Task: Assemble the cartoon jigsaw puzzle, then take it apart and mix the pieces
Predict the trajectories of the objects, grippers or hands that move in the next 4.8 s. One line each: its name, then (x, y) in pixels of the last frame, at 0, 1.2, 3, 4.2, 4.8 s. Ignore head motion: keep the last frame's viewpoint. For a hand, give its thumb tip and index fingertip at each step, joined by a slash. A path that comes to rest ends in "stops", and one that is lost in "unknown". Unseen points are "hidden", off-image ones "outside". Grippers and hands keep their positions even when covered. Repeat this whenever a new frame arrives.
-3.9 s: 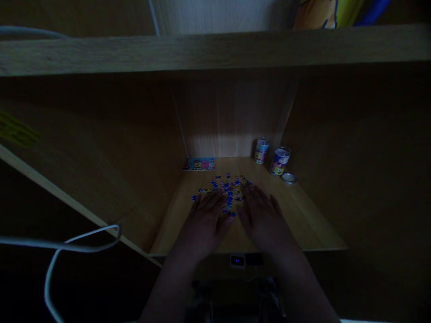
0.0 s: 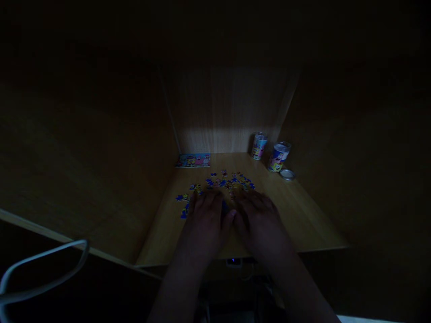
left hand: (231, 212)/(225, 198) (226, 211)/(222, 202) outside (185, 202)/(190, 188) (191, 200)/(191, 190)
right hand: (237, 214)/(233, 196) (223, 186)/(222, 187) (254, 209)/(251, 205) (246, 209)/(244, 214) (246, 209)/(244, 213)

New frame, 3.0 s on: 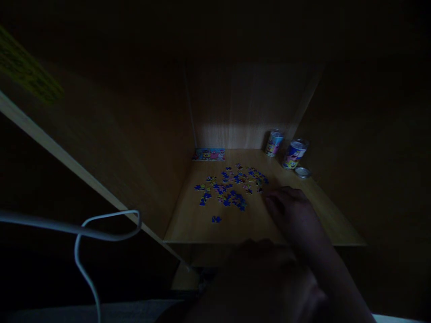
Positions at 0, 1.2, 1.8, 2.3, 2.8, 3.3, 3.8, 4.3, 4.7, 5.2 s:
small pale blue jigsaw piece: hidden hidden hidden hidden hidden hidden (243, 194) (256, 201) (272, 189) (266, 195)
left hand: (305, 300)/(304, 306) (203, 190)/(207, 178) (208, 188)/(208, 180) (210, 187)/(209, 179) (209, 187)/(208, 180) (204, 190)/(210, 183) (239, 196)/(244, 197) (252, 204)/(259, 201) (247, 204)/(248, 210) (264, 222)/(271, 211)
right hand: (269, 200)/(265, 197) (261, 200)/(258, 205) (261, 200)/(257, 204) (261, 200)/(258, 203) (262, 200)/(257, 204) (262, 200)/(257, 204) (265, 201)/(257, 202) (258, 206)/(255, 206) (275, 192)/(272, 189) (272, 195)/(268, 197)

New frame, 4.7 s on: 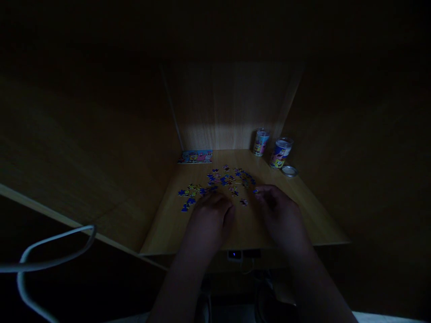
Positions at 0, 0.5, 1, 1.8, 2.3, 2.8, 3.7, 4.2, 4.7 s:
small pale blue jigsaw piece: (257, 191) (252, 198) (247, 204) stops
left hand: (231, 209)/(232, 215) (248, 227)/(255, 215) (252, 236)/(252, 221) (251, 234)/(250, 223) unknown
right hand: (259, 195)/(257, 191) (256, 198)/(253, 200) (253, 201)/(248, 202) (251, 203)/(246, 205) (254, 199)/(251, 200) (252, 202)/(248, 203) stops

